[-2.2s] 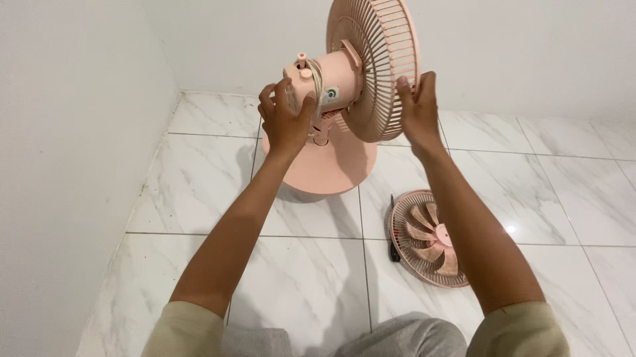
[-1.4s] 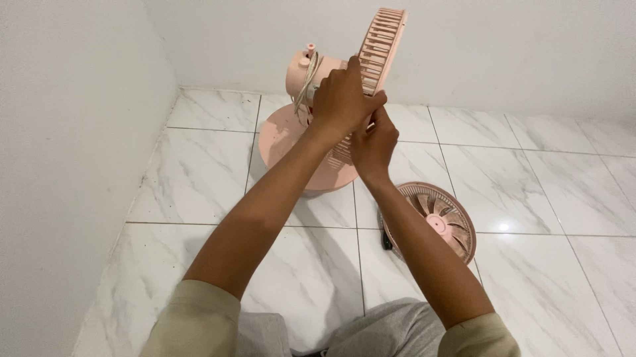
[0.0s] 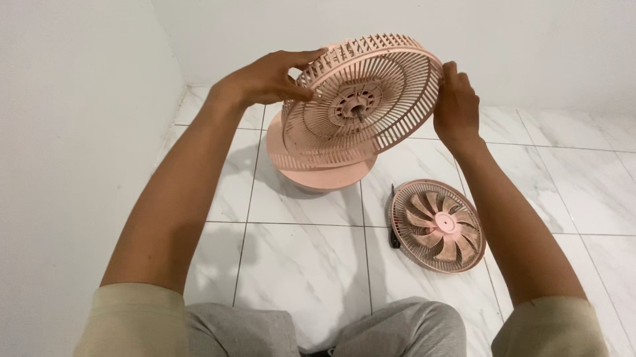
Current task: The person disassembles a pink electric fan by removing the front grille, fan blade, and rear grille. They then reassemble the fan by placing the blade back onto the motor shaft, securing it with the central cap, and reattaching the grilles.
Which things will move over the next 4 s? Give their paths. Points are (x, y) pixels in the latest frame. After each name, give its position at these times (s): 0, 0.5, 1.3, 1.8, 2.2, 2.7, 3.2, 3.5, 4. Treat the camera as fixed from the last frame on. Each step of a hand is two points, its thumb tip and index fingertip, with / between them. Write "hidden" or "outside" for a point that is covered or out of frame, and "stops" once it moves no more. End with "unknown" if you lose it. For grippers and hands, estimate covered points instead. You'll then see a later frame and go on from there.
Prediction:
pink electric fan with rear grille: (348, 107) (340, 108) (332, 107) (323, 99) (309, 87) (301, 83) (302, 79) stops
left hand: (311, 101)/(323, 50) (279, 64)/(291, 39) (337, 98)/(322, 70) (337, 96)/(295, 60) (296, 82)/(261, 34) (266, 68)/(237, 1) (314, 128)/(302, 109) (312, 107)/(298, 101) (313, 107)/(300, 96)
right hand: (442, 83)/(444, 76) (425, 104)/(430, 100) (357, 137)/(376, 134) (316, 141)/(327, 129) (357, 94)/(379, 58) (330, 114)/(349, 82) (330, 108)/(351, 80) (334, 103)/(348, 75) (343, 91)/(348, 65)

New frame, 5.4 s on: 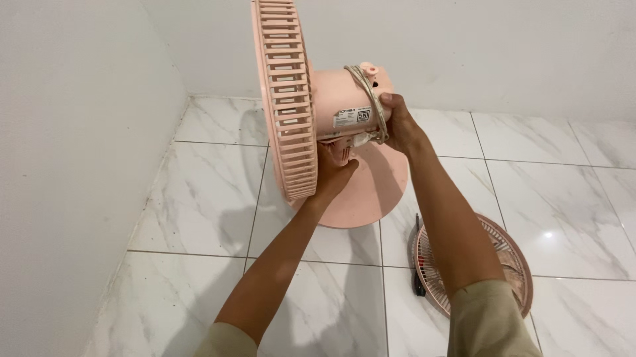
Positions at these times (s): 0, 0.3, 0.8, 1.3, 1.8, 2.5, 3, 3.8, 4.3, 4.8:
pink electric fan with rear grille: (326, 109) (328, 108) (327, 105) (326, 110) (320, 109) (323, 111) (320, 100) (332, 93) (343, 91) (367, 107)
left hand: (356, 162)/(325, 134) (357, 161)/(335, 135) (359, 151)/(344, 127) (357, 145)/(344, 134) (358, 141)/(345, 130) (356, 148)/(345, 136) (355, 160)/(352, 137) (374, 117)/(324, 100) (365, 116)/(317, 84) (347, 131)/(334, 85)
right hand: (384, 92)/(358, 107) (386, 90)/(358, 101) (381, 83)/(355, 96) (383, 90)/(361, 98) (377, 93)/(368, 87) (379, 88)/(361, 85) (369, 118)/(394, 94) (351, 125)/(389, 120) (351, 155)/(365, 135) (472, 84)/(458, 85)

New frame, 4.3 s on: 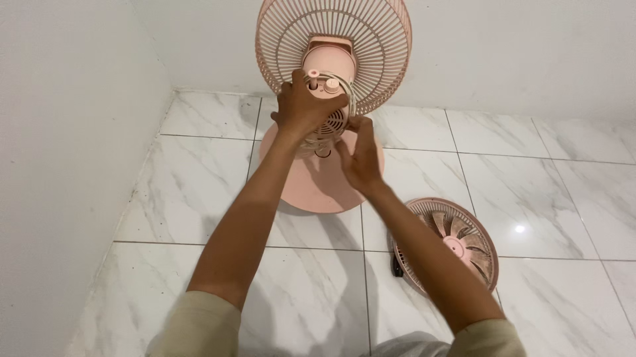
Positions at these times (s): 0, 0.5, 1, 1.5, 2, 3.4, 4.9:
pink electric fan with rear grille: (328, 79) (351, 94) (359, 111) (352, 133) (346, 141) (313, 129) (311, 89)
left hand: (349, 102)/(304, 72) (332, 117)/(319, 74) (333, 100)/(317, 62) (389, 131)/(371, 81) (302, 113)/(317, 72) (356, 124)/(311, 91) (279, 64)/(247, 19)
right hand: (336, 140)/(349, 121) (444, 73)/(432, 75) (423, 113)/(412, 126) (348, 154)/(336, 144) (411, 108)/(434, 92) (343, 147)/(356, 132) (339, 120)/(367, 79)

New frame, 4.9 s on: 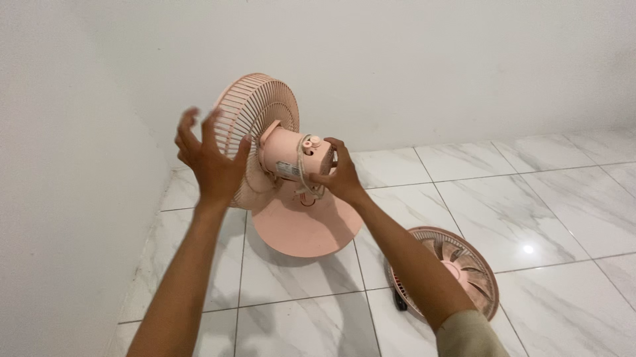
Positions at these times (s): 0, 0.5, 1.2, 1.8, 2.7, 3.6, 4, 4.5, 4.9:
pink electric fan with rear grille: (280, 156) (287, 146) (297, 140) (316, 150) (320, 179) (314, 206) (305, 207) (295, 203) (284, 189)
left hand: (248, 143)/(217, 116) (318, 163)/(291, 152) (313, 157)/(278, 137) (308, 165)/(286, 133) (346, 177)/(327, 134) (258, 198)/(268, 165) (231, 190)/(242, 159) (299, 194)/(267, 162) (286, 183)/(237, 149)
right hand: (307, 177)/(325, 140) (303, 181)/(325, 153) (311, 203)/(318, 178) (368, 143)/(383, 129) (348, 208)/(349, 187) (391, 163)/(404, 142) (373, 183)/(371, 163) (327, 209)/(340, 189) (284, 228)/(290, 197)

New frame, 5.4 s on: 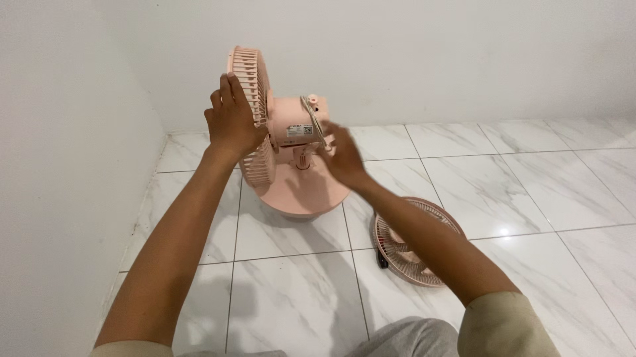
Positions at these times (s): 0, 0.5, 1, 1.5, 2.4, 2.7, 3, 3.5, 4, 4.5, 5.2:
pink electric fan with rear grille: (280, 126) (282, 120) (286, 111) (293, 106) (309, 119) (313, 120) (311, 130) (314, 151) (305, 159) (302, 156) (280, 143)
left hand: (262, 131)/(228, 76) (247, 124)/(229, 63) (303, 130)/(290, 112) (313, 122)/(282, 112) (291, 131)/(277, 114) (282, 129)/(273, 106) (329, 131)/(312, 107) (286, 149)/(298, 116) (243, 143)/(263, 118) (253, 137)/(257, 107) (300, 149)/(270, 109)
right hand: (312, 149)/(320, 127) (311, 135)/(323, 101) (300, 134)/(321, 115) (302, 147)/(310, 128) (378, 112)/(372, 110) (371, 129)/(364, 135) (342, 167)/(335, 156) (329, 186)/(328, 167) (373, 156)/(388, 131) (370, 161)/(383, 140) (288, 214)/(287, 188)

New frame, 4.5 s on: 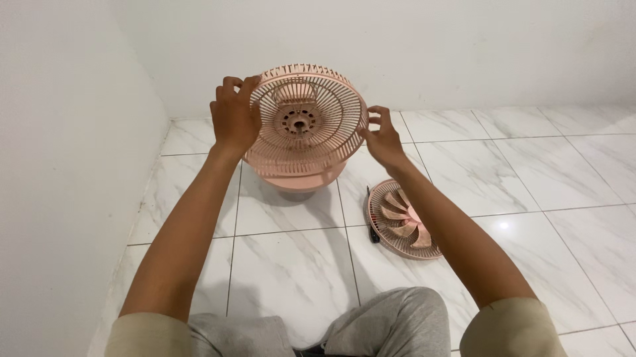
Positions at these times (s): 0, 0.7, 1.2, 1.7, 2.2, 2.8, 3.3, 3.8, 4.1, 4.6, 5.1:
pink electric fan with rear grille: (298, 126) (278, 113) (272, 104) (273, 97) (274, 94) (281, 86) (298, 84) (303, 93) (308, 99) (314, 104) (308, 121)
left hand: (254, 108)/(257, 80) (296, 118)/(269, 81) (246, 110)/(237, 71) (235, 107)/(233, 66) (239, 96)/(232, 57) (298, 98)/(284, 91) (304, 95)/(280, 87) (295, 108)/(273, 89) (293, 106)/(277, 92) (294, 96)/(276, 76) (336, 110)/(314, 84)
right hand: (359, 130)/(371, 112) (286, 179)/(285, 155) (301, 156)/(304, 128) (305, 122)/(321, 89) (295, 113)/(317, 87) (298, 116)/(310, 95) (299, 124)/(302, 112) (362, 71)/(374, 53) (363, 81)/(363, 74) (351, 104)/(354, 81) (329, 133)/(331, 110)

